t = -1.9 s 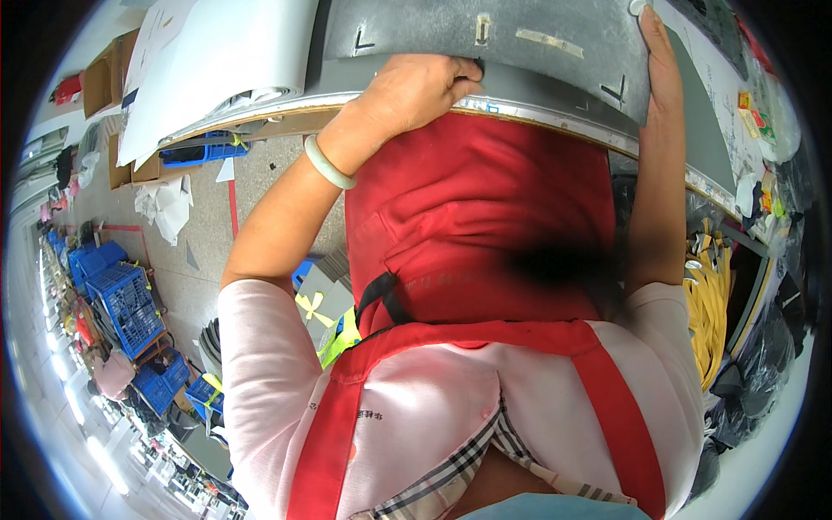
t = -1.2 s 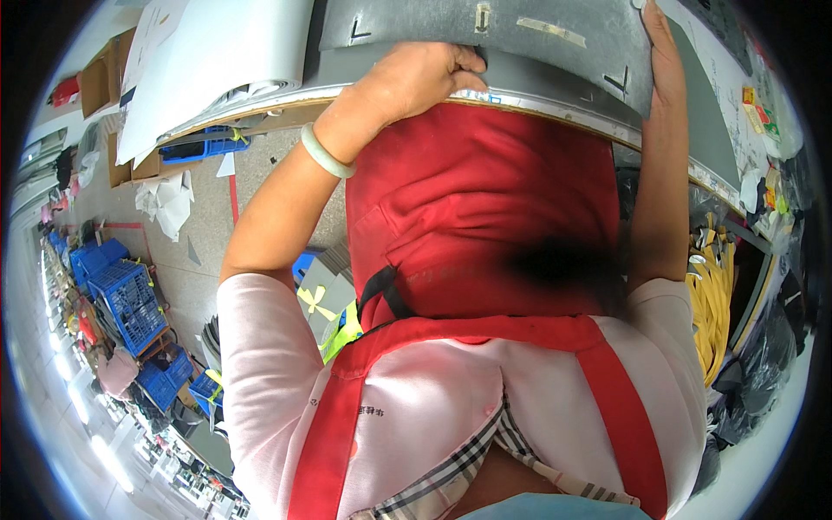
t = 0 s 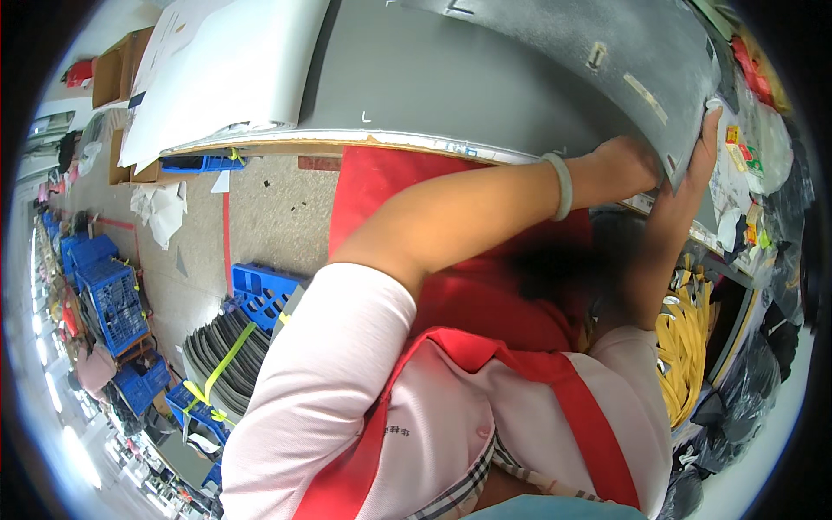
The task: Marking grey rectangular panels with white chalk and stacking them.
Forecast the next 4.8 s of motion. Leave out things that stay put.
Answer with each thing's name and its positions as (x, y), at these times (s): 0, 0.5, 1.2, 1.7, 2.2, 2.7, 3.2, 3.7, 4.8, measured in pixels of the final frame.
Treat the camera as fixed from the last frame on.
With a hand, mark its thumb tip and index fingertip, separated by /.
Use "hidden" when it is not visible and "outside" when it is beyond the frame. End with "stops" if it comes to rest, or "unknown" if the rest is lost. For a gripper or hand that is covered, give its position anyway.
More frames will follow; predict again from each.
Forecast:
grey marking template with slots: (611, 39) (670, 31) (511, 35) (474, 77) (465, 84) (460, 83) (461, 80) (471, 63) (459, 73)
white chalk piece: (714, 104) (758, 156) (651, 65) (592, 74) (583, 83) (579, 83) (576, 83) (590, 93) (570, 138)
grey panel with white back: (481, 97) (427, 20) (226, 77) (227, 86) stops
left hand: (635, 168)/(646, 159) outside (136, 151)/(115, 172) (385, 131)/(385, 112) (375, 133)/(370, 120) (373, 132)/(369, 121) (373, 132)/(368, 118) (505, 100)/(498, 96) (500, 94)/(504, 74)
right hand: (710, 103)/(688, 82) (754, 153)/(738, 126) (648, 70)/(629, 56) (596, 70)/(593, 72) (585, 82)/(585, 82) (585, 84)/(587, 85) (580, 85)/(585, 88) (591, 89)/(594, 87) (572, 139)/(575, 136)

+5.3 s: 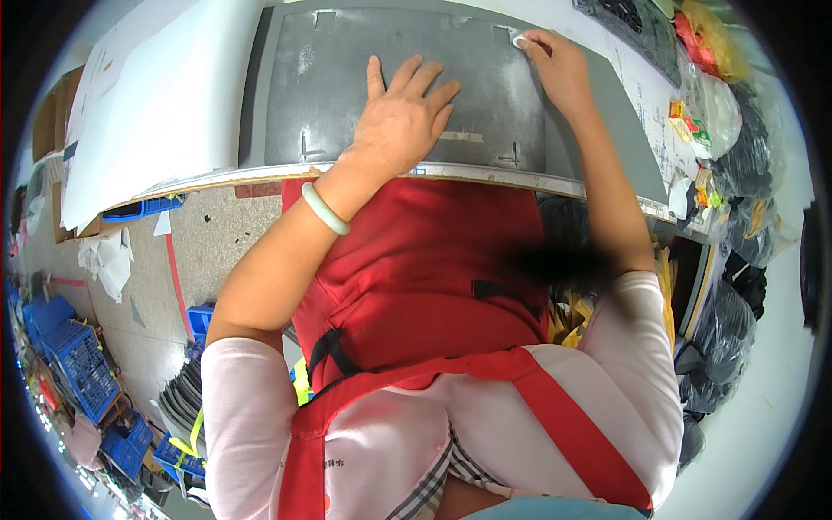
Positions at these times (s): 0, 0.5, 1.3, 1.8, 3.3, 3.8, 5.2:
grey marking template with slots: (406, 84) (406, 84) (406, 84) (406, 84) (406, 84) (406, 84) (555, 48)
white chalk piece: (519, 40) (505, 24) (381, 8) (325, 11) (320, 137) (408, 64) (643, 86)
left hand: (445, 107)/(454, 84) (445, 106)/(453, 83) (453, 108)/(458, 84) (458, 108)/(461, 78) (462, 104)/(465, 72) (456, 106)/(453, 81) (462, 155)/(467, 136)
right hand: (520, 43)/(523, 40) (506, 23)/(514, 19) (387, 7)/(391, 8) (325, 5)/outside (321, 136)/(324, 125) (413, 65)/(417, 58) (640, 91)/(624, 71)

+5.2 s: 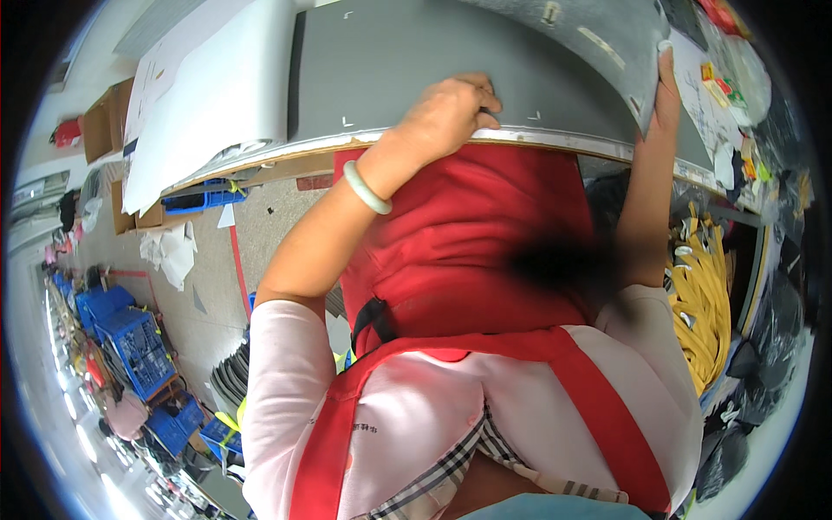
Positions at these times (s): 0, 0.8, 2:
grey marking template with slots: (578, 23) (519, 41) (505, 57)
white chalk piece: (664, 47) (635, 56) (622, 58)
left hand: (495, 124)/(499, 107) (495, 119)/(499, 110) (456, 119)/(467, 107)
right hand: (661, 52)/(644, 36) (638, 64)/(622, 51) (629, 60)/(613, 48)

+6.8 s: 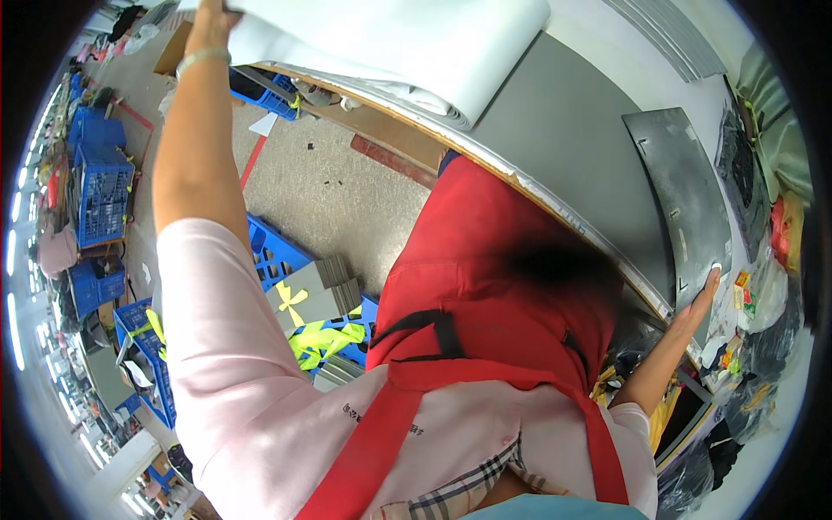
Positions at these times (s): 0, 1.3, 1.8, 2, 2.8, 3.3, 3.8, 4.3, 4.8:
grey marking template with slots: (686, 201) (598, 160) (590, 163) (589, 166) (590, 166) (593, 154) stops
white chalk piece: (715, 268) (671, 190) (670, 190) (669, 191) (665, 198) (670, 200) (638, 250) (641, 253) (661, 232)
grey panel with white back: (383, 39) (416, 38) stops
left hand: outside (538, 179)/(547, 154) (533, 181)/(534, 163) (533, 180)/(533, 164) (535, 179)/(537, 165) (617, 214)/(622, 206) (613, 196)/(625, 182) stops
right hand: (717, 271)/(716, 267) (674, 192)/(672, 196) (671, 193)/(669, 196) (670, 197)/(669, 203) (667, 197)/(668, 206) (666, 199)/(668, 200) (643, 251)/(642, 246) (640, 257)/(643, 255) (659, 234)/(660, 229)

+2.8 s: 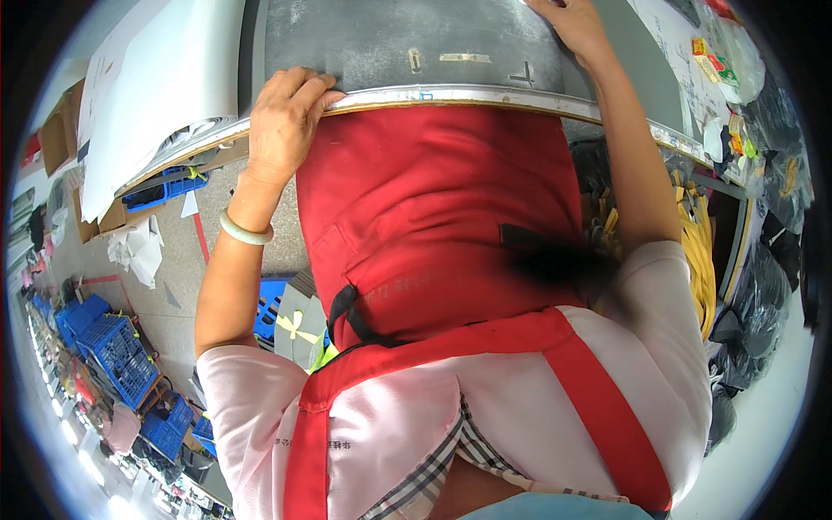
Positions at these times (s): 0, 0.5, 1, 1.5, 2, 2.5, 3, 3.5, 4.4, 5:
white chalk piece: (526, 1) (537, 0) (525, 70) (533, 73) (541, 35) outside outside outside (339, 16) (322, 71)
left hand: (339, 95)/(329, 83) (457, 53)/(458, 41) (444, 40)/(449, 17) (447, 41)/(450, 20) (447, 38)/(451, 16) (445, 44)/(457, 22) (449, 43)/(462, 21) (454, 48)/(462, 24) (463, 49)/(463, 26) (475, 59)/(474, 19)
right hand: outside/(538, 8) (530, 2)/(538, 2) (530, 67)/(528, 64) (534, 76)/(539, 72) (537, 39)/(540, 34) outside outside outside outside (318, 71)/(328, 66)

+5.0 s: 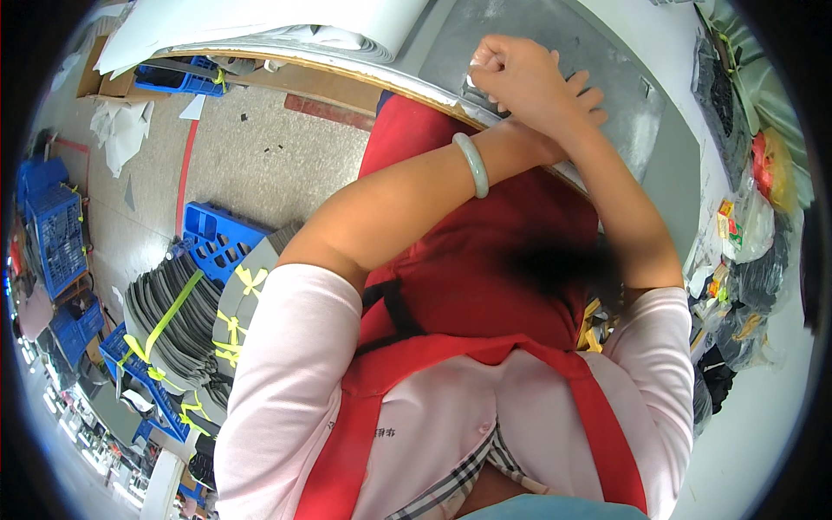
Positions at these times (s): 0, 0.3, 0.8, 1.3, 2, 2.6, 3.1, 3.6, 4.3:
grey marking template with slots: (546, 68) (546, 68) (546, 68) (546, 68) (589, 80) (576, 81) (568, 84) (562, 82) (568, 84)
white chalk piece: (472, 73) (474, 75) (491, 78) (659, 120) hidden hidden hidden hidden hidden
left hand: (584, 145)/(601, 114) (583, 138)/(597, 111) (581, 124)/(592, 105) (580, 121)/(592, 105) (550, 155)/(561, 137) (532, 126)/(530, 120) (527, 128)/(527, 117) (526, 127)/(525, 117) (523, 131)/(547, 128)
right hand: (470, 71)/(478, 71) (475, 82)/(478, 77) (510, 77)/(510, 68) (658, 121)/(659, 121) (733, 140)/(728, 131) (715, 135)/(706, 112) (707, 130)/(698, 110) (704, 129)/(692, 108) (705, 136)/(696, 115)

